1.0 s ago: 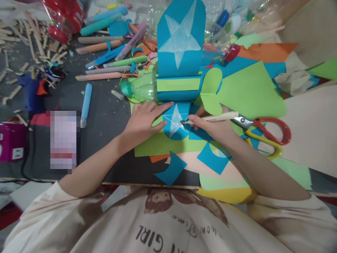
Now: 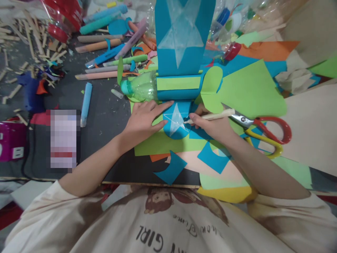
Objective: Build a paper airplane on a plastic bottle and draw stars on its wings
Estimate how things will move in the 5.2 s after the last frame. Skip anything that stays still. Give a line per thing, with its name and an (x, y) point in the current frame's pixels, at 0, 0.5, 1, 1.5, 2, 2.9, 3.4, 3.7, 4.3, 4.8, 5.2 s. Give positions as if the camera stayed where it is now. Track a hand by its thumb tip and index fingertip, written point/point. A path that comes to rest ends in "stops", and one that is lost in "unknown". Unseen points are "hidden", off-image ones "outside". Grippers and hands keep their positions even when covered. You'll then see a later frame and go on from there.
white marker pen: (210, 117) (212, 116) (211, 117) (211, 117) (211, 116) (210, 114) (208, 115) (210, 116) (208, 115) (215, 121) (209, 123)
right hand: (186, 115)/(199, 124) (188, 114)/(199, 123) (189, 118)/(205, 124) (185, 117)/(199, 126) (188, 120)/(202, 125) (189, 111)/(193, 116) (188, 113)/(193, 117) (191, 115)/(195, 120) (189, 113)/(192, 117) (195, 117)/(197, 120) (192, 121)/(192, 123)

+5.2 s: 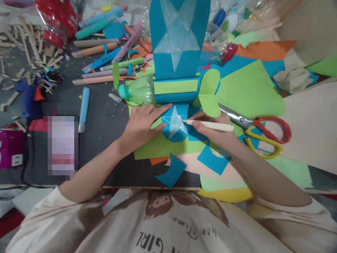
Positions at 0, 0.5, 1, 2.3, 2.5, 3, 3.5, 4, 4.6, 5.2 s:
white marker pen: (209, 124) (210, 126) (214, 122) (215, 121) (208, 122) (209, 124) (207, 122) (215, 120) (210, 126) (210, 124)
right hand: (191, 123)/(191, 125) (192, 124)/(190, 126) (196, 119)/(195, 122) (198, 119)/(196, 122) (191, 121)/(189, 120) (190, 124)/(187, 125) (190, 121)/(186, 121) (198, 119)/(197, 122) (192, 124)/(189, 125) (191, 124)/(187, 124)

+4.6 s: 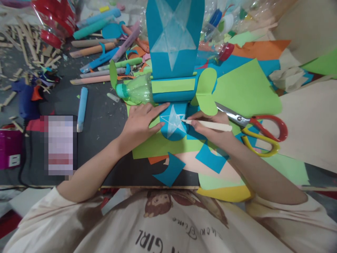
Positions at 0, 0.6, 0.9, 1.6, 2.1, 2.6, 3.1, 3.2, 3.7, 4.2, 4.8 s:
white marker pen: (207, 124) (207, 123) (206, 121) (207, 124) (208, 122) (207, 122) (207, 122) (209, 122) (215, 120) (190, 119) (186, 121)
right hand: (189, 123)/(187, 125) (189, 123)/(185, 123) (189, 121)/(187, 119) (190, 123)/(187, 123) (190, 122)/(187, 121) (191, 122)/(189, 122) (189, 121)/(188, 121) (190, 121)/(189, 121) (195, 116)/(194, 118) (177, 118)/(176, 117) (172, 122)/(171, 122)

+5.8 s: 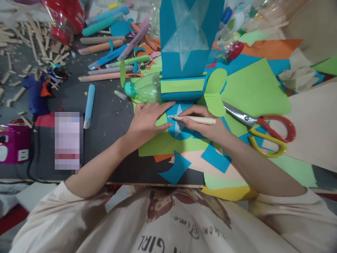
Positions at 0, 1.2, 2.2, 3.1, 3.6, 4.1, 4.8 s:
white marker pen: (194, 119) (200, 120) (197, 118) (201, 116) (202, 119) (194, 119) (198, 119)
right hand: (180, 119)/(178, 120) (184, 119)/(188, 124) (182, 118)/(184, 120) (184, 114)/(191, 119) (186, 116)/(190, 122) (180, 119)/(181, 121) (184, 117)/(187, 121)

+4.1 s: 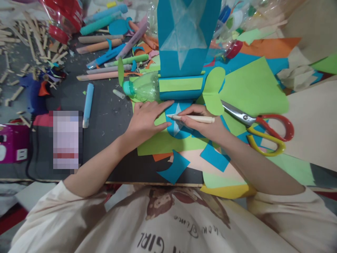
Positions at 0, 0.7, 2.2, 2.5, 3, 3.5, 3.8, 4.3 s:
white marker pen: (192, 118) (197, 118) stops
right hand: (179, 118)/(180, 120) (182, 116)/(186, 120) (180, 117)/(185, 120) (183, 111)/(191, 118) (184, 115)/(190, 121) stops

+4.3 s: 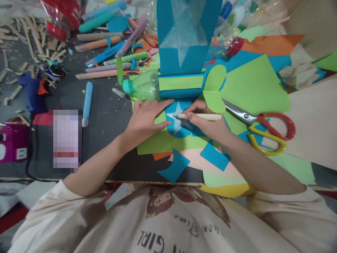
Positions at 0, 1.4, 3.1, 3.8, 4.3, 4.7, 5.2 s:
white marker pen: (197, 116) (199, 116) (244, 84) (258, 89) (240, 99) (247, 103) (259, 110)
plastic bottle airplane with blue paper wings: (179, 82) (179, 82) (208, 34) (177, 55) (177, 66) (180, 86) (183, 96)
left hand: (170, 120)/(170, 102) (170, 120)/(170, 103) (167, 124)/(174, 108) (162, 111)/(155, 80) (167, 117)/(151, 80) (157, 106)/(139, 71) (156, 106)/(151, 80)
right hand: (182, 114)/(188, 120) (184, 113)/(189, 120) (219, 82)/(232, 66) (221, 96)/(243, 74) (215, 101)/(223, 92) unknown

